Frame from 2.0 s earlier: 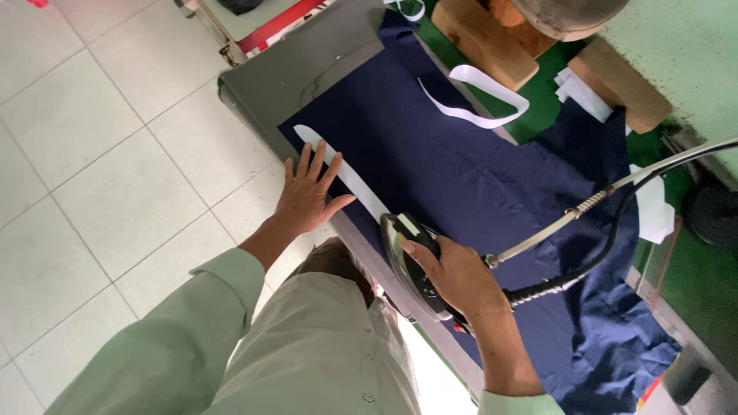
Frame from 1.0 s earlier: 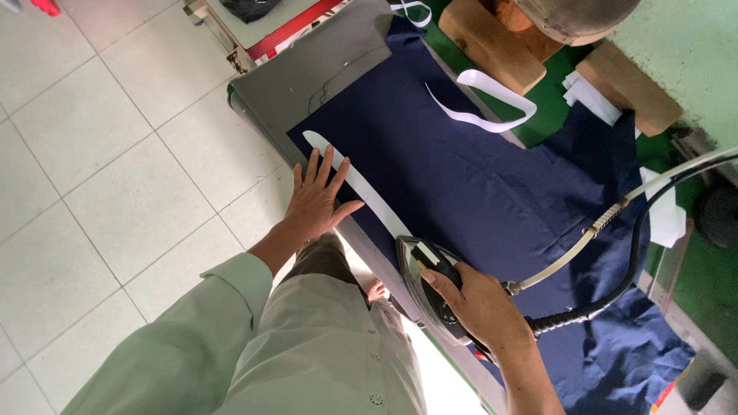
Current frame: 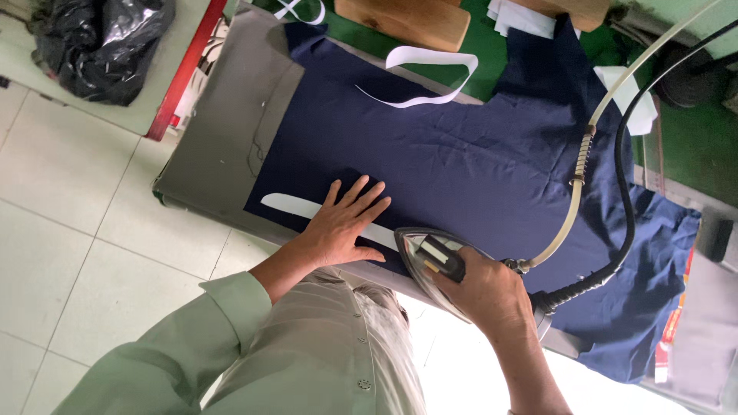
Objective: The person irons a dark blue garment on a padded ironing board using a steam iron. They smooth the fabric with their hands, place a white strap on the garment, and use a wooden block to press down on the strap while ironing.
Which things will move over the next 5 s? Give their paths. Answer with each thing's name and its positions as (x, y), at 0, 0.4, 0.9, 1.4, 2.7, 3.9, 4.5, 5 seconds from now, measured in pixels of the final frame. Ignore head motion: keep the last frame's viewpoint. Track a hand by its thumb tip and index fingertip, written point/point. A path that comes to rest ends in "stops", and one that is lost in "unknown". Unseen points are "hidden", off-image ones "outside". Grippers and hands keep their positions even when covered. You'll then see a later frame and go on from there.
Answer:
steam iron with black handle: (459, 277) (466, 270) (476, 288) (435, 261) (314, 218) (291, 206) stops
left hand: (384, 258)/(388, 200) (383, 259)/(387, 197) (383, 259)/(386, 198) (343, 237)/(341, 186) (276, 232)/(235, 176) (269, 235)/(221, 176) stops
right hand: (431, 278)/(462, 265) (445, 257)/(473, 255) (458, 285)/(484, 280) (406, 269)/(429, 252) (280, 219)/(308, 194) (247, 212)/(276, 189) stops

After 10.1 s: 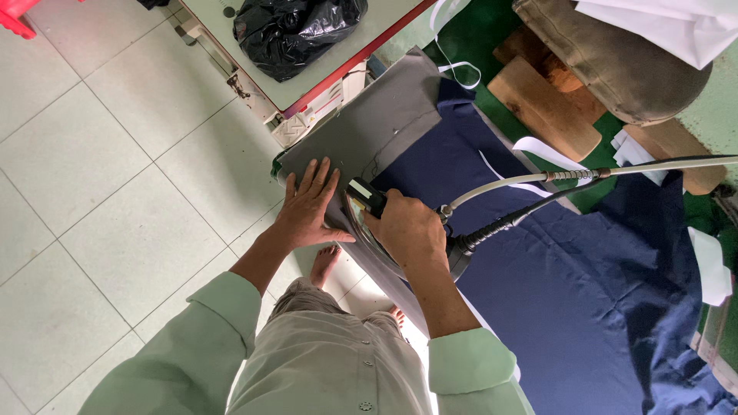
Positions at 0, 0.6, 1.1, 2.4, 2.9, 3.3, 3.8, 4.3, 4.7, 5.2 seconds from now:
steam iron with black handle: (401, 228) (401, 230) (401, 229) (401, 229) (401, 229) (406, 226) (424, 254) (443, 274) (421, 266) (393, 229)
left hand: (354, 240)/(339, 173) (353, 241)/(338, 172) (354, 242)/(338, 173) (353, 241)/(338, 173) (353, 242)/(338, 173) (353, 239)/(337, 173) (358, 231)/(349, 181) (381, 240)/(392, 205) (366, 245)/(384, 193) (346, 209)/(353, 163)
right hand: (365, 218)/(391, 206) (364, 216)/(392, 206) (364, 218)/(391, 206) (366, 218)/(391, 206) (365, 219)/(390, 208) (371, 212)/(396, 204) (395, 229)/(422, 232) (425, 240)/(449, 259) (409, 232)/(434, 247) (373, 197)/(398, 212)

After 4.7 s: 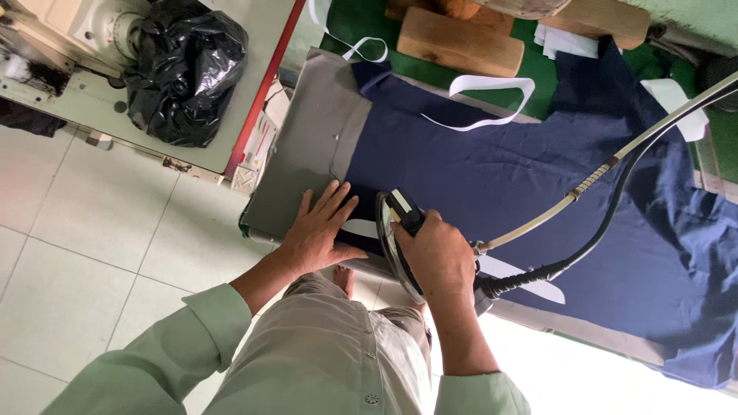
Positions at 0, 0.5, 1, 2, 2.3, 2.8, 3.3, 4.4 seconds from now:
steam iron with black handle: (424, 251) (382, 231) (365, 236) (396, 225) (395, 226) (396, 226) (383, 234) (344, 221)
left hand: (366, 255)/(357, 199) (330, 233)/(314, 188) (316, 226)/(303, 187) (344, 247)/(342, 227) (342, 247)/(339, 227) (345, 247)/(339, 226) (319, 238)/(318, 222) (414, 313)/(417, 295)
right hand: (397, 227)/(427, 227) (347, 213)/(378, 213) (321, 228)/(354, 220) (364, 210)/(396, 209) (364, 209)/(397, 206) (365, 210)/(397, 207) (345, 224)/(376, 217) (290, 201)/(313, 177)

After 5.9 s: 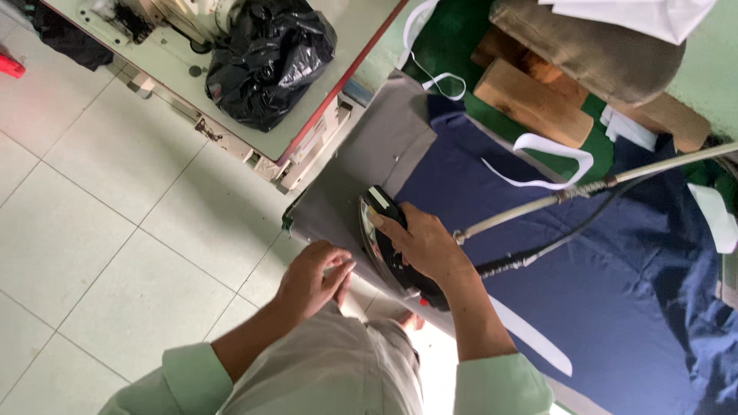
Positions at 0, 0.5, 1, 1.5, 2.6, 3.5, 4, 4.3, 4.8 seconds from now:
steam iron with black handle: (402, 248) (400, 249) (398, 249) (402, 246) (435, 281) (414, 259) stops
left hand: (353, 264)/(350, 255) (406, 272)/(394, 245) (409, 271)/(399, 246) (410, 269)/(399, 246) (391, 279)/(372, 246) (381, 274)/(356, 245) stops
right hand: (371, 214)/(392, 227) (364, 216)/(392, 228) (365, 220)/(393, 228) (366, 224)/(394, 227) (405, 257)/(430, 255) (378, 240)/(408, 238) stops

